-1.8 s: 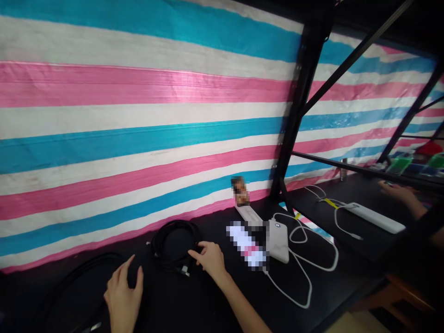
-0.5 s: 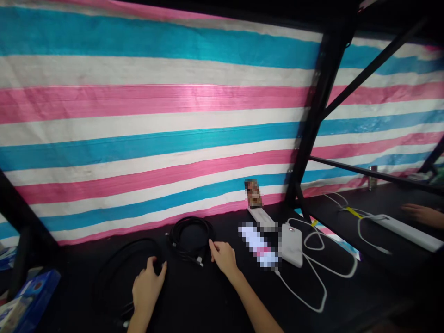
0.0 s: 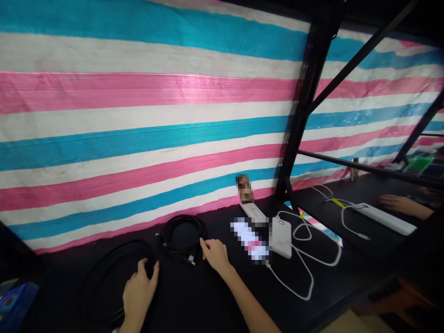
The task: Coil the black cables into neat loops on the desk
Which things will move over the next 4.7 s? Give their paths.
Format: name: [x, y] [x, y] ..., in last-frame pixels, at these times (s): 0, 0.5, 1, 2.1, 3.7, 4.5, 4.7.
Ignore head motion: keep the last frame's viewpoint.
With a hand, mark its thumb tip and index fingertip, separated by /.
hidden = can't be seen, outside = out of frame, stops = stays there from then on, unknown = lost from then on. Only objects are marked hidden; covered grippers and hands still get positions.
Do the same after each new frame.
large loosely coiled black cable: [117, 285] [126, 303] [140, 301] [144, 302] [147, 309] [146, 311] [148, 306]
left hand: [156, 264]/[147, 262] [113, 319]/[103, 304] outside/[106, 328] [108, 313]/[105, 326] [114, 319]/[115, 316] outside/[111, 321] outside/[114, 320]
right hand: [202, 238]/[204, 256] [206, 234]/[206, 256] [175, 283]/[182, 296] [173, 278]/[175, 267] [174, 288]/[180, 290] [179, 274]/[178, 273] [179, 274]/[178, 276]

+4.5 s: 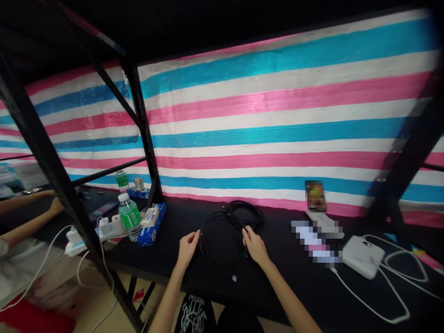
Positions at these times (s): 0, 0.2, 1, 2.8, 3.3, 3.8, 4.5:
large loosely coiled black cable: [222, 240] [223, 239] [224, 244] [255, 288] [253, 259] [251, 232] [247, 211]
left hand: [200, 231]/[203, 236] [200, 233]/[204, 237] [203, 241]/[202, 231] unknown
right hand: [244, 231]/[241, 233] [245, 231]/[242, 234] [245, 235]/[242, 232] [395, 304]/[371, 299] unknown

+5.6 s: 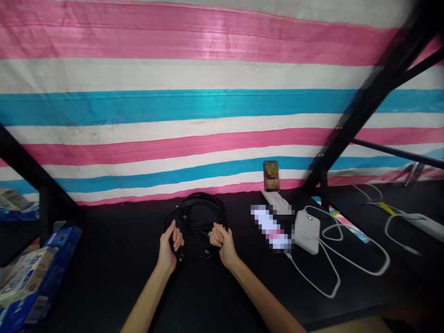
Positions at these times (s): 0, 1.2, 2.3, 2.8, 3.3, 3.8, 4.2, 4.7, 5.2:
large loosely coiled black cable: [197, 229] [197, 222] [194, 225] [202, 252] [201, 254] [205, 263] [187, 235] [194, 233] [203, 216]
left hand: [176, 222]/[174, 241] [185, 225]/[184, 227] [179, 223]/[177, 213] [190, 233]/[191, 224] [184, 231]/[185, 217] [190, 235]/[190, 228] [167, 221]/[171, 218] [178, 223]/[177, 218] [195, 228]/[193, 224]
right hand: [214, 223]/[223, 240] [209, 225]/[207, 219] [216, 222]/[209, 220] [214, 225]/[215, 211] [218, 225]/[214, 212] [216, 229]/[212, 226] [204, 238]/[202, 243] [213, 226]/[210, 218] [216, 218]/[218, 210]

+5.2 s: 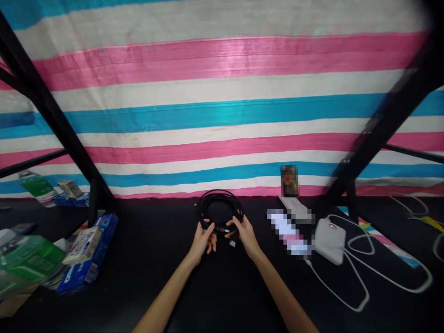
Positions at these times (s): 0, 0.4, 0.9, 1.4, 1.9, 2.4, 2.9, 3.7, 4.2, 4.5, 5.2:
large loosely coiled black cable: [221, 213] [219, 211] [218, 212] [217, 212] [217, 213] [220, 214] [221, 213] [214, 220] [163, 222] [158, 221] [144, 223]
small tightly coiled black cable: [221, 216] [221, 216] [221, 216] [221, 216] [221, 216] [221, 216] [221, 216] [213, 223] [163, 226] [157, 225] [144, 228]
left hand: [213, 223]/[211, 221] [211, 222]/[198, 211] [207, 220]/[199, 212] [200, 221]/[195, 210] [208, 227]/[210, 218] [210, 229]/[212, 218] [210, 229]/[213, 220] [224, 247]/[221, 229] [166, 246]/[165, 232] [157, 242]/[155, 230] [150, 247]/[146, 229]
right hand: [233, 216]/[234, 209] [232, 217]/[232, 209] [233, 222]/[235, 208] [240, 218]/[241, 211] [232, 222]/[237, 212] [240, 219]/[241, 212] [246, 216]/[249, 210] [245, 219]/[245, 213] [228, 233]/[224, 232] stops

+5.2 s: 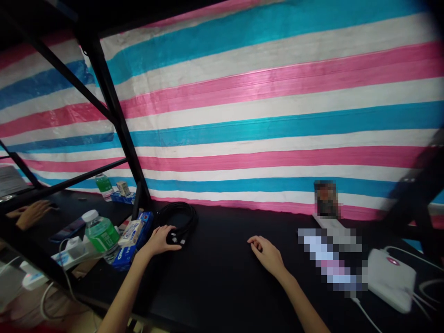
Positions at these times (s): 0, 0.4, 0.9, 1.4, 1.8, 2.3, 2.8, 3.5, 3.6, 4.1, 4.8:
large loosely coiled black cable: [175, 223] [177, 223] [175, 224] [171, 212] [172, 199] [216, 235] [216, 240] [213, 245] [214, 245] [221, 253] [227, 254]
left hand: [179, 245]/[176, 228] [183, 227]/[182, 222] [187, 227]/[187, 227] [178, 215]/[178, 214] [185, 213]/[185, 207] [230, 241]/[230, 230] [207, 228]/[204, 219] [206, 226]/[203, 217] [206, 227]/[203, 218] [212, 232]/[209, 226] [214, 233]/[211, 232]
right hand: [254, 245]/[249, 244] [249, 248]/[243, 248] [239, 243]/[235, 243] [218, 235]/[215, 234] [220, 224]/[216, 229] [231, 218]/[228, 215] [233, 217]/[229, 214] [230, 222]/[227, 220] [230, 226]/[227, 222] [235, 231]/[230, 230] [300, 201]/[301, 196]

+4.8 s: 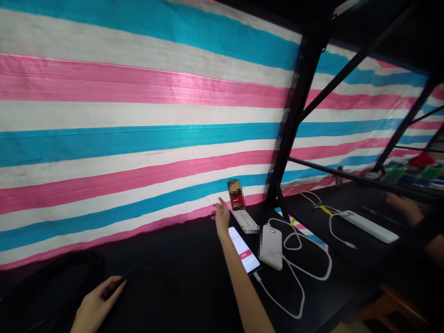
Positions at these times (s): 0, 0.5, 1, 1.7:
large loosely coiled black cable: [147, 303] [144, 299] [136, 301] [149, 293]
left hand: [125, 284]/[123, 281] [122, 281]/[119, 278] [114, 275]/[108, 275] [111, 274]/[106, 276]
right hand: [216, 205]/[218, 199] [179, 246]/[176, 247] [161, 256]/[167, 269] [186, 248]/[188, 251]

